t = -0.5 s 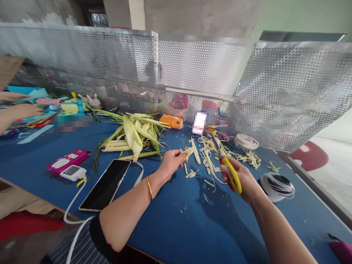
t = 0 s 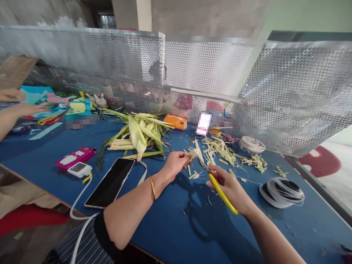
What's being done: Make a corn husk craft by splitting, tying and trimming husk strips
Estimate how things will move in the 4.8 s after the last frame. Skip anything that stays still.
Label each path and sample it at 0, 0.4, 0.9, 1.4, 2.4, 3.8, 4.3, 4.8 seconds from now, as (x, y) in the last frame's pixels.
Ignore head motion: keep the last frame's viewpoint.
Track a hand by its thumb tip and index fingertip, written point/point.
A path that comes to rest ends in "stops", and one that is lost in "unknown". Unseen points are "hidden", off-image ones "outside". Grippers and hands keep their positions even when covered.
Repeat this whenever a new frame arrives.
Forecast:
yellow and red handled scissors: (217, 185) (219, 186) (217, 183) (221, 187) (227, 195) stops
pale yellow corn husk: (190, 155) (191, 155) (190, 155) (197, 160) (204, 170) (207, 166) (205, 167) (200, 160)
left hand: (194, 155)/(192, 162) (192, 156)/(191, 162) (192, 155)/(191, 161) (196, 161)/(193, 164) (192, 163)/(191, 166) (193, 151)/(189, 154) (187, 145)/(184, 150) (213, 173)/(205, 174)
right hand: (204, 182)/(205, 170) (205, 181)/(203, 175) (206, 175)/(208, 169) (222, 181)/(226, 185) (219, 174)/(219, 173) (218, 179)/(228, 187) (217, 182)/(226, 191) (209, 174)/(214, 185)

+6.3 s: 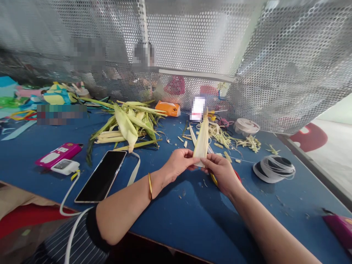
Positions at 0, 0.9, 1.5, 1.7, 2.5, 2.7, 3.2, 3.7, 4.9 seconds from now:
pale yellow corn husk: (202, 142) (206, 143) (205, 144) (205, 146) (203, 151) (205, 152) (201, 152) stops
right hand: (200, 158)/(202, 162) (198, 163)/(198, 165) (202, 160)/(201, 163) (200, 159)/(200, 164) (206, 153)/(204, 160) (202, 156)/(204, 163) (195, 161)/(200, 168) (200, 156)/(202, 163) (200, 158)/(202, 170)

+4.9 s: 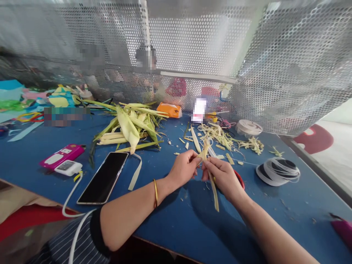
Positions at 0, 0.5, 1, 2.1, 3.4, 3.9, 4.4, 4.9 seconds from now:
pale yellow corn husk: (203, 154) (193, 153) (184, 160) (201, 152) (202, 154) (202, 156) (201, 151) (200, 156)
narrow yellow husk strip: hidden (237, 194) (231, 181) (206, 185) stops
left hand: (201, 158)/(199, 163) (194, 154)/(193, 158) (191, 150)/(189, 155) (204, 159)/(200, 163) (205, 156)/(203, 162) (204, 153)/(198, 163) (200, 151)/(195, 160) (205, 158)/(201, 162)
right hand: (202, 160)/(204, 173) (233, 159)/(231, 171) (229, 150)/(225, 157) (202, 161)/(203, 167) (204, 160)/(204, 165) (204, 160)/(204, 166) (208, 157)/(210, 165) (200, 160)/(200, 169)

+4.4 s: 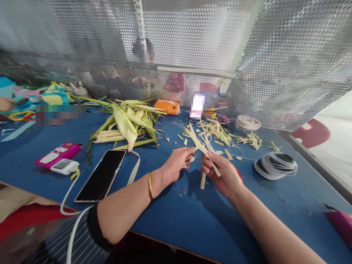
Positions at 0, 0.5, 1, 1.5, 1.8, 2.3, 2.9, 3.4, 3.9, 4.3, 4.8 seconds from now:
pale yellow corn husk: (199, 147) (198, 152) (198, 153) (200, 150) (199, 155) (200, 151) (198, 152) (189, 153) (169, 140) (181, 145) (187, 151)
narrow yellow husk strip: (203, 180) (203, 180) (203, 180) (203, 180) (203, 180) (203, 180) (203, 180) (203, 180) (203, 180) (208, 160) (211, 141)
left hand: (198, 147)/(193, 156) (203, 153)/(199, 158) (202, 150)/(197, 154) (204, 152)/(198, 160) (201, 147)/(197, 154) (203, 151)/(197, 160) (204, 152)/(202, 157) (189, 137)/(191, 141) (175, 140)/(177, 141) (186, 146)/(188, 150) (193, 152)/(198, 155)
right hand: (206, 152)/(208, 160) (198, 156)/(198, 165) (201, 154)/(201, 166) (203, 155)/(205, 165) (201, 158)/(203, 168) (204, 154)/(207, 166) (200, 155)/(201, 165) (192, 164)/(191, 174) (205, 179)/(201, 175) (205, 183)/(201, 182) (208, 165)/(204, 165)

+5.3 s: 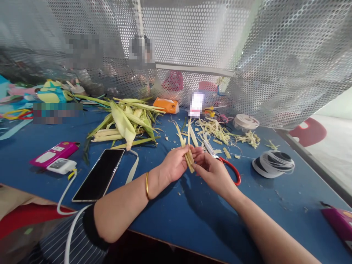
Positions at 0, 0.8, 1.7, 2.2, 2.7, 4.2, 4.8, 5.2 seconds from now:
pale yellow corn husk: (185, 150) (181, 145) (170, 134) (177, 134) (182, 136) (185, 135) (178, 130) (178, 133)
narrow yellow husk strip: (189, 137) (181, 130) (179, 131) (178, 132) (184, 134) (190, 138) hidden hidden
cream white corn husk: (194, 136) (194, 136) (191, 130) (189, 143) (193, 145) (200, 142) (189, 139) (186, 140)
left hand: (190, 147)/(194, 148) (186, 136)/(186, 145) (183, 140)/(182, 144) (195, 148)/(190, 151) (200, 152)/(192, 154) (199, 148)/(193, 151) (192, 144)/(186, 148) (186, 146)/(183, 149)
right hand: (194, 166)/(196, 167) (188, 173)/(195, 180) (196, 138)/(195, 141) (191, 153)/(193, 157) (192, 156)/(195, 157) (194, 153)/(194, 158) (201, 150)/(201, 153) (203, 148)/(200, 151)

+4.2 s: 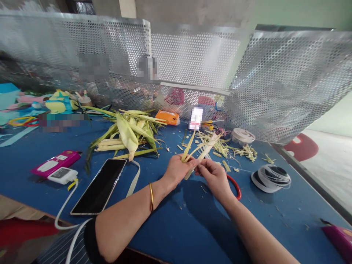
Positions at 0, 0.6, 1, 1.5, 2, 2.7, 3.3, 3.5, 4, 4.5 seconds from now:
pale yellow corn husk: (188, 147) (181, 142) (181, 145) (180, 144) (183, 145) (191, 151) (183, 148) (184, 147) (188, 149) (195, 150)
narrow yellow husk strip: (195, 151) hidden hidden hidden hidden hidden (188, 145) (189, 143) (193, 152) hidden
cream white corn husk: (202, 155) (193, 151) (189, 153) (188, 152) (193, 156) (203, 160) (199, 155) (200, 152) (202, 153) (198, 161)
narrow white husk strip: hidden (207, 153) (211, 149) (214, 146) (226, 143) (230, 159) stops
left hand: (201, 161)/(195, 163) (194, 156)/(188, 160) (189, 158)/(186, 161) (188, 158)/(186, 160) (190, 163)/(189, 164) (198, 166)/(193, 168) (196, 160)/(191, 163) (200, 158)/(193, 164) (200, 166)/(195, 166) (195, 158)/(197, 154)
right hand: (197, 165)/(197, 169) (203, 162)/(203, 165) (205, 160)/(202, 163) (221, 152)/(222, 159) (230, 151)/(227, 153) (200, 163)/(203, 169) (194, 167)/(194, 170) (196, 167)/(200, 172) (200, 162)/(202, 167) (206, 164)/(206, 170)

